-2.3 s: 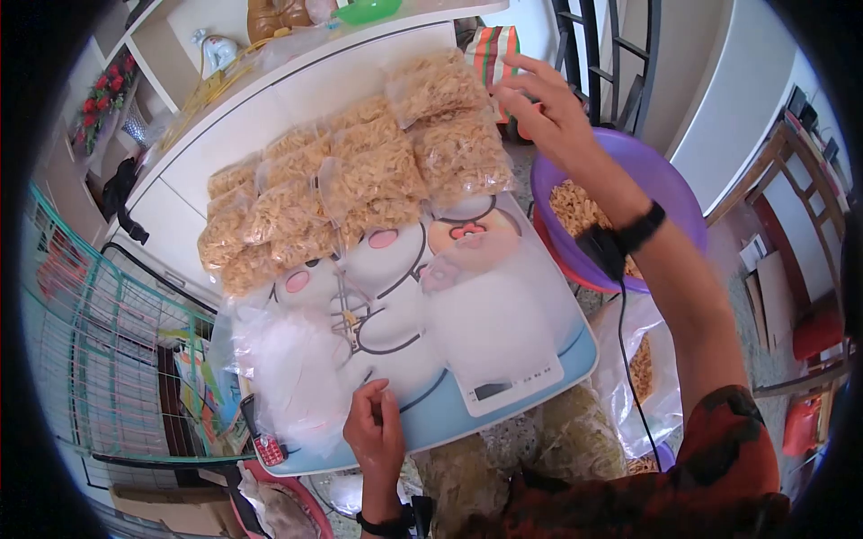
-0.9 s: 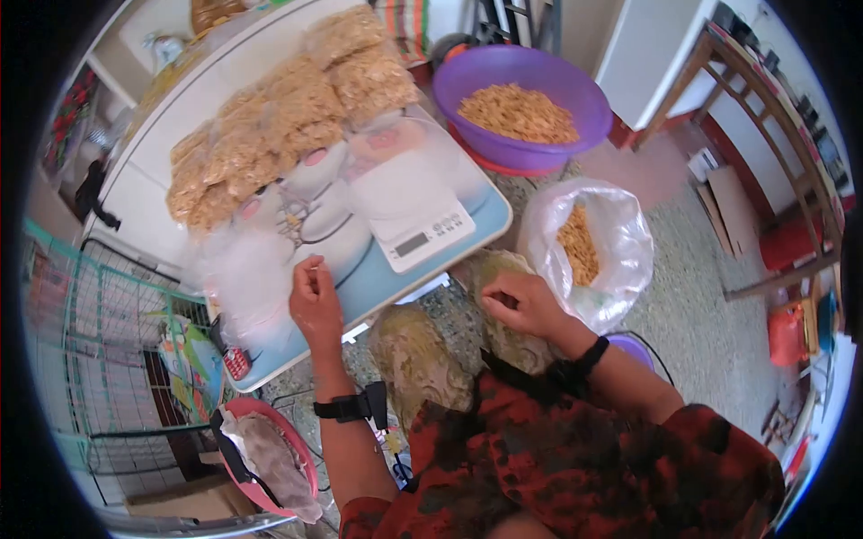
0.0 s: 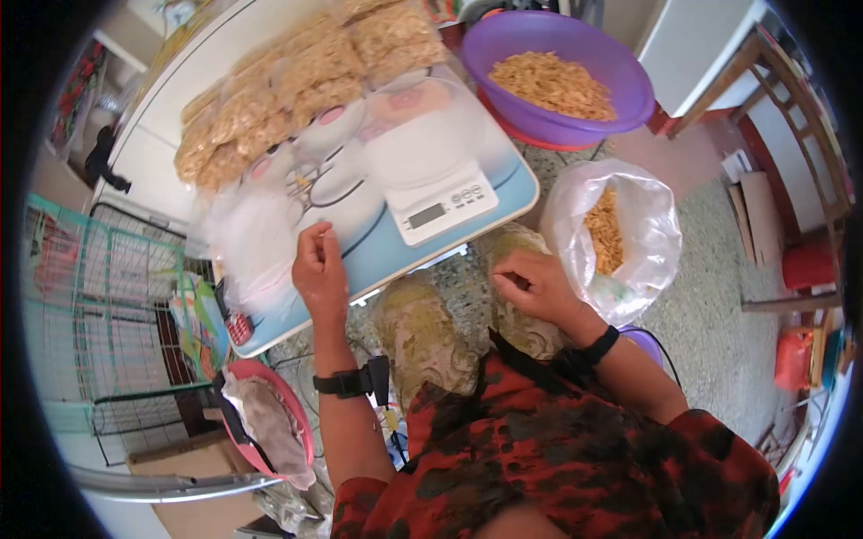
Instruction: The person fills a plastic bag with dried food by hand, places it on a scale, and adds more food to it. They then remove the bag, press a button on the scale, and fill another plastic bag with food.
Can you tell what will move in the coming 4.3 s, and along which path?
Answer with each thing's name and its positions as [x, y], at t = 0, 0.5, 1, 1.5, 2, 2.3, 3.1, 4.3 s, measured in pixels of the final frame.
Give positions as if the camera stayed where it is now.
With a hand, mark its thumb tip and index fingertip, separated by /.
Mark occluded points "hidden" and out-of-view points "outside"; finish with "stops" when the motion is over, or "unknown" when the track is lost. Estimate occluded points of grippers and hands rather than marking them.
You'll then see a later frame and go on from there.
clear plastic weighing bowl: [421, 135] [421, 135] [421, 135] [420, 141] [365, 142] [383, 138] [407, 142] [393, 135]
left hand: [328, 233]/[327, 229] [327, 217]/[329, 220] [351, 144]/[338, 154] [364, 147]/[352, 139] [317, 170]/[312, 159] [327, 164]/[322, 154] [342, 156]/[336, 145] [326, 154]/[319, 148]
right hand: [501, 281]/[503, 276] [502, 275]/[503, 269] [508, 264]/[508, 256] [505, 258]/[506, 252] [507, 254]/[508, 249] [507, 252]/[508, 248] [507, 252]/[507, 248] [476, 234]/[456, 191]

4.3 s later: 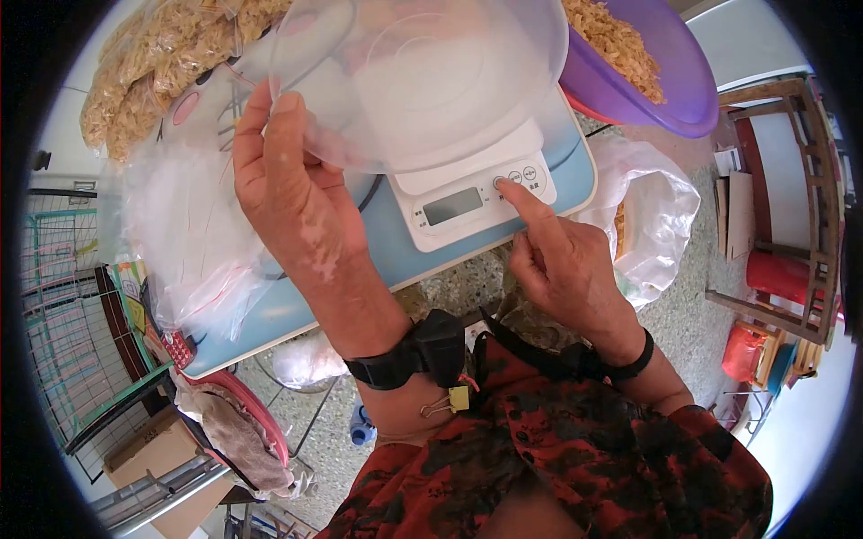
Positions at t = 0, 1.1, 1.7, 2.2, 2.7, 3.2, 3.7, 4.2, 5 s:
clear plastic weighing bowl: [421, 65] [430, 68] [439, 76] [448, 86] stops
left hand: [287, 95]/[274, 80] [302, 94]/[285, 77] [310, 88]/[297, 73] [281, 91]/[296, 84] [216, 147]/[259, 116] [222, 141]/[265, 113] [232, 122]/[276, 101] [243, 107]/[293, 90] [238, 120]/[281, 97]
right hand: [524, 242]/[512, 180] [535, 261]/[519, 226] [535, 290]/[529, 279] [531, 288]/[525, 280] [528, 286]/[523, 277] [528, 285]/[522, 276] [528, 284]/[523, 275] [527, 285]/[523, 274] [637, 215]/[632, 205]

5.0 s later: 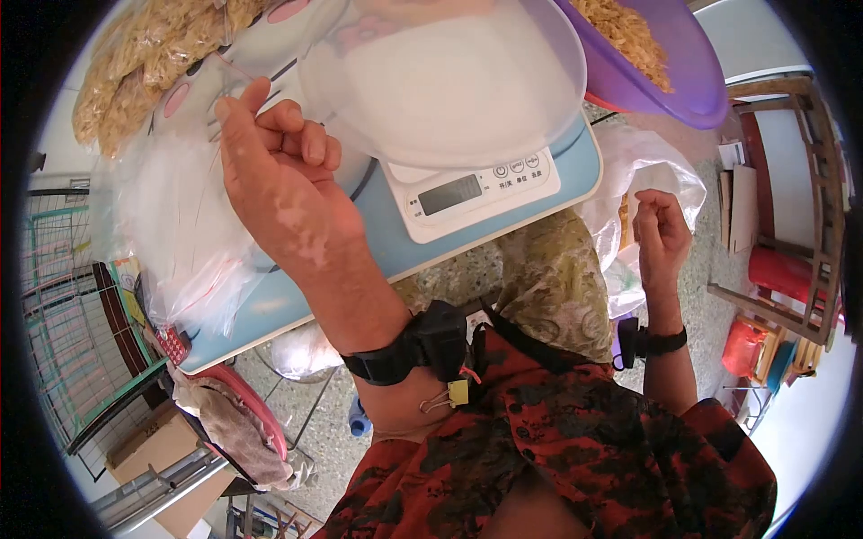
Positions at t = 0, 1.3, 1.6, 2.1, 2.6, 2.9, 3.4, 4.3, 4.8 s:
left hand: [220, 108]/[267, 83] [246, 84]/[287, 63] [244, 85]/[284, 65] [249, 81]/[284, 62] [245, 87]/[279, 66] [239, 97]/[274, 74] [253, 83]/[286, 65] [240, 91]/[272, 82] [257, 81]/[281, 73]
right hand: [643, 206]/[639, 195] [580, 210]/[583, 193] [606, 192]/[601, 183] [581, 199]/[587, 183] [580, 201]/[586, 186] [596, 186]/[603, 173] [581, 193]/[586, 179] [608, 210]/[612, 195] [584, 209]/[589, 192]

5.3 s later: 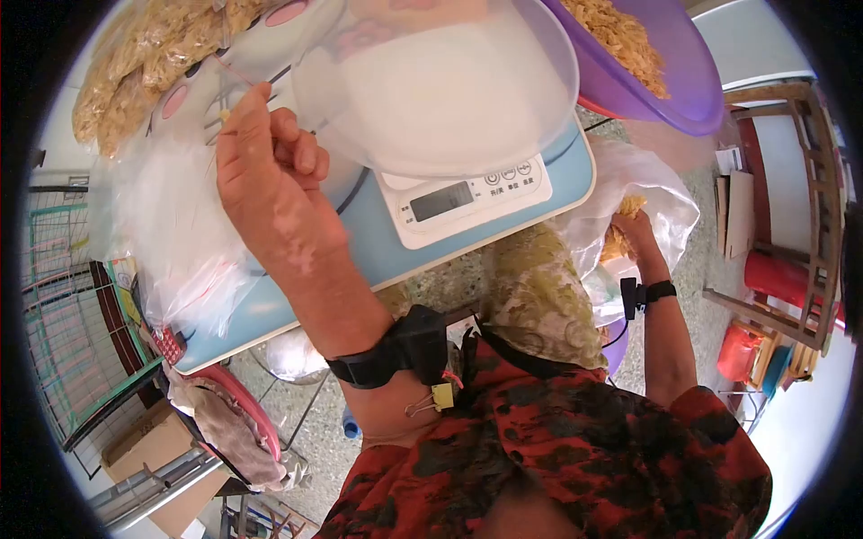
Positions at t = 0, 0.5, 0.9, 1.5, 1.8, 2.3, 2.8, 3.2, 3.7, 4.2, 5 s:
large handful of dried yellow strips: [626, 216] [636, 225] [656, 232] [708, 232] [758, 155] outside [406, 45] [425, 58] stops
left hand: [249, 101]/[267, 89] [262, 96]/[278, 88] [267, 95]/[282, 88] [265, 97]/[282, 89] [257, 96]/[277, 90] [244, 100]/[264, 92] stops
right hand: [610, 216]/[610, 205] [634, 225]/[628, 207] [665, 236]/[657, 213] [725, 234]/[707, 205] [796, 166]/[762, 119] outside [420, 93]/outside [422, 49]/outside outside unknown

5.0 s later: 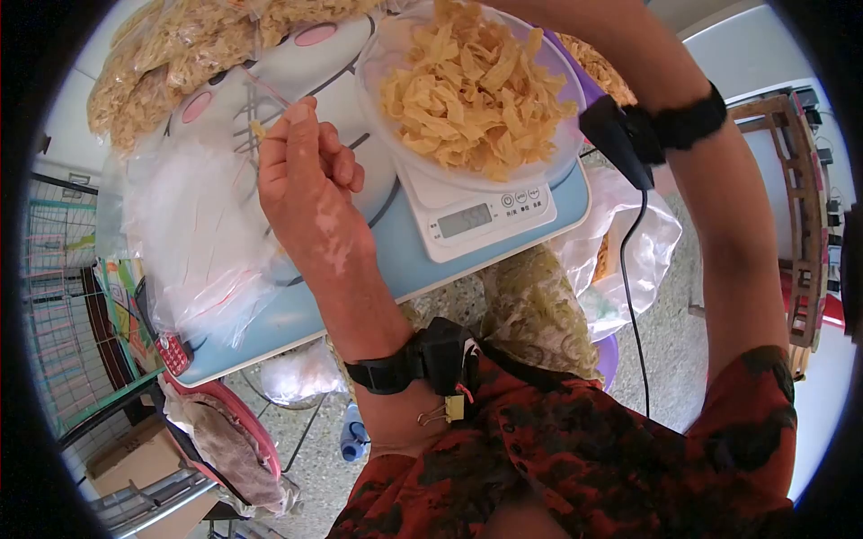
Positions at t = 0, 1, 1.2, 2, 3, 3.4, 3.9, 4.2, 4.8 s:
small bunch of dried yellow strips: hidden hidden hidden [543, 68] [576, 54] [576, 54] [585, 47] hidden hidden
right hand: outside [516, 99]/[504, 73] [525, 85]/[523, 57] [541, 71]/[542, 49] outside outside outside outside outside

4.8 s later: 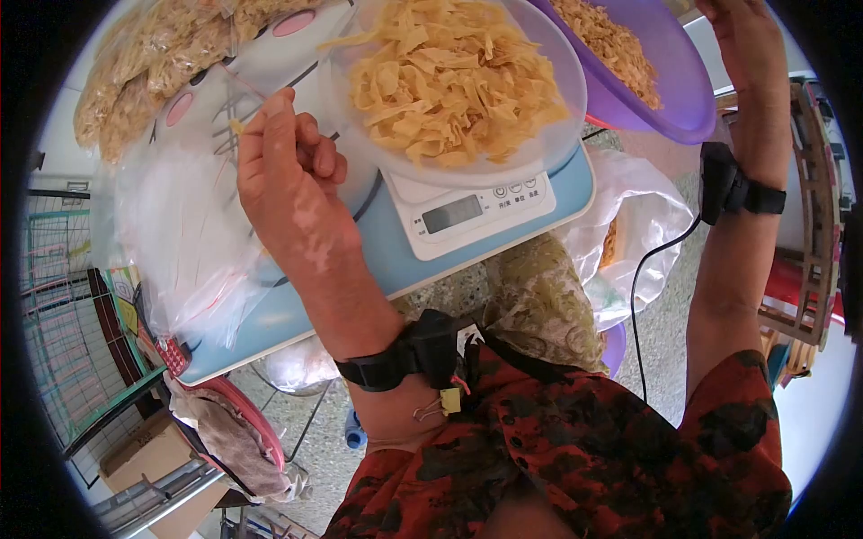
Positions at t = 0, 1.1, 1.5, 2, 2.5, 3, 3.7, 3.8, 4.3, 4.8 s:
small bunch of dried yellow strips: hidden outside outside [739, 18] [650, 43] hidden hidden hidden hidden hidden
pinch of long dried yellow strips: hidden hidden [397, 56] [397, 56] [397, 56] [397, 56] [430, 21] outside hidden hidden

